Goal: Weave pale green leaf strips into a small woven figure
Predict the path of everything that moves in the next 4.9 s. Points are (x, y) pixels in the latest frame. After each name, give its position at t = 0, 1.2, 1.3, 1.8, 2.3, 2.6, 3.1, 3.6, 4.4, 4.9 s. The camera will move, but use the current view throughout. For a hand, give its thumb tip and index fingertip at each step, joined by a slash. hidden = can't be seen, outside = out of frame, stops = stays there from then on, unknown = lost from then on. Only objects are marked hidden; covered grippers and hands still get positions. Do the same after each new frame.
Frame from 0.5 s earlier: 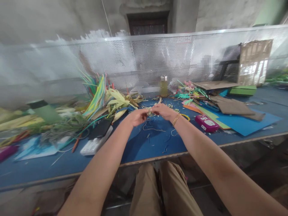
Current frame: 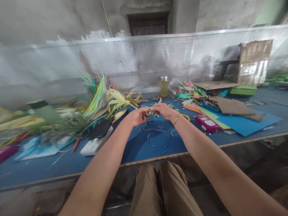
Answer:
pale green woven leaf figure: (150, 112) (150, 109) (150, 109) (157, 104) (154, 109) (153, 110) (154, 108) (154, 108) (150, 111) (146, 108)
left hand: (148, 110)/(148, 109) (151, 113)/(147, 112) (149, 114)/(146, 113) (147, 116)/(145, 117) (155, 113)/(154, 115) (154, 113)/(153, 114) (149, 109)/(148, 113) (155, 113)/(155, 115) (151, 110)/(150, 109) (145, 106)/(143, 106)
right hand: (150, 110)/(153, 112) (151, 104)/(156, 108) (150, 104)/(156, 108) (158, 96)/(162, 102) (151, 104)/(157, 108) (150, 105)/(153, 108) (153, 102)/(156, 106) (153, 103)/(156, 106) (150, 109)/(151, 111) (147, 110)/(149, 111)

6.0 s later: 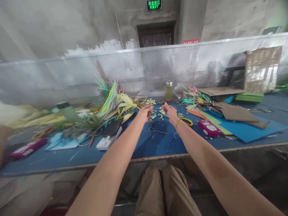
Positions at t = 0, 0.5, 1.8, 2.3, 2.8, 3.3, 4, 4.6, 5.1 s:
pale green woven leaf figure: (151, 107) (151, 107) (156, 110) (158, 111) (158, 111) (159, 110) stops
left hand: (154, 107)/(151, 105) (154, 107)/(151, 106) (159, 108)/(157, 108) (160, 109)/(156, 108) (160, 109)/(157, 108) (161, 109)/(158, 109) stops
right hand: (165, 103)/(162, 107) (165, 105)/(164, 108) (158, 109)/(158, 109) (158, 108)/(160, 111) (158, 110)/(158, 108) (160, 107)/(161, 109) (159, 108)/(161, 109) (160, 108)/(163, 110) (157, 110)/(162, 107)

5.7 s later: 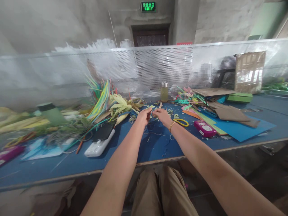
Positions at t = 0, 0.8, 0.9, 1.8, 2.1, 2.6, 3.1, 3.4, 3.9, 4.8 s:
pale green woven leaf figure: (151, 110) (151, 111) (151, 110) (153, 111) (154, 111) (154, 111) (154, 113) (154, 115) (154, 115) (153, 118)
left hand: (152, 108)/(149, 109) (152, 107)/(150, 109) (154, 108)/(151, 109) (156, 109)/(153, 110) (156, 110)/(152, 111) (156, 109)/(154, 110) (155, 111)/(151, 113) (155, 113)/(151, 114) (154, 113)/(151, 113) (155, 116)/(151, 117)
right hand: (152, 113)/(153, 115) (152, 113)/(152, 114) (153, 112)/(153, 113) (155, 108)/(156, 108) (155, 108)/(156, 110) (156, 108)/(158, 110) (155, 112)/(157, 113) (155, 114)/(158, 114) (154, 113)/(156, 114) (155, 117)/(157, 117)

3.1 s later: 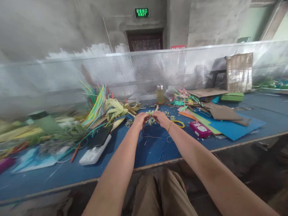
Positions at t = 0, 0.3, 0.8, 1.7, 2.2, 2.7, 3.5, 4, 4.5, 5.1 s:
pale green woven leaf figure: (150, 116) (150, 118) (150, 118) (150, 122) (150, 116) (148, 114) (148, 113) (141, 112) (151, 115) (154, 112)
left hand: (151, 114)/(148, 116) (151, 116)/(148, 117) (151, 116)/(147, 117) (152, 120)/(148, 121) (150, 112)/(149, 116) (150, 112)/(149, 114) (151, 112)/(150, 115) (143, 109)/(142, 112) (155, 116)/(149, 115) (153, 113)/(152, 116)
right hand: (151, 115)/(153, 116) (151, 117)/(154, 117) (150, 116)/(153, 117) (151, 120)/(154, 120) (151, 115)/(154, 117) (149, 115)/(150, 114) (147, 115)/(149, 119) (146, 123)/(148, 124) (149, 114)/(151, 115) (153, 110)/(153, 114)

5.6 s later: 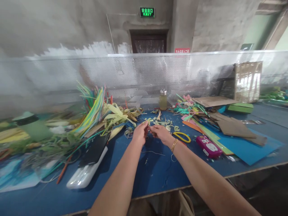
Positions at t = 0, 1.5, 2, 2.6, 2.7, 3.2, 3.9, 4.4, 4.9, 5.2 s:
pale green woven leaf figure: (148, 124) (157, 125) (156, 123) (155, 123) (155, 123) (152, 125) (152, 124) (153, 125) (148, 124) (145, 121)
left hand: (149, 121)/(148, 124) (159, 131)/(156, 127) (157, 126)/(155, 127) (154, 124)/(152, 125) (147, 120)/(149, 123) (148, 121)/(148, 123) (152, 124)/(150, 125) (155, 125)/(154, 125) (150, 122)/(151, 124) (147, 121)/(147, 120)
right hand: (149, 127)/(150, 131) (155, 123)/(156, 125) (154, 123)/(155, 124) (154, 123)/(154, 124) (153, 124)/(154, 125) (152, 127)/(152, 127) (151, 126)/(153, 128) (152, 126)/(154, 127) (148, 130)/(151, 131) (149, 130)/(151, 129)

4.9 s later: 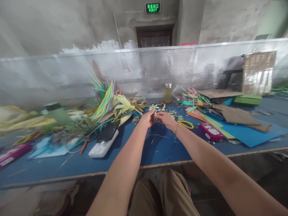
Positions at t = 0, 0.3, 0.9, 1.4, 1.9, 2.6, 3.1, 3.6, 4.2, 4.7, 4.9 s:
pale green woven leaf figure: (153, 111) (150, 109) (148, 109) (155, 111) (161, 110) (155, 111) (149, 110) (156, 111) (160, 111) stops
left hand: (155, 110)/(156, 111) (152, 109)/(152, 108) (151, 110)/(149, 108) (157, 113)/(155, 111) (163, 118)/(161, 115) (159, 111)/(157, 111) (150, 107)/(150, 108) (157, 112)/(156, 109) (161, 114)/(158, 113) (159, 111)/(158, 113) (161, 114)/(159, 115)
right hand: (153, 116)/(156, 117) (154, 116)/(156, 116) (156, 116)/(156, 117) (157, 112)/(158, 114) (159, 110)/(161, 112) (156, 114)/(156, 114) (155, 118)/(156, 118) (157, 112)/(157, 112) (159, 110)/(161, 112) (162, 108)/(164, 110) (160, 110)/(160, 112)

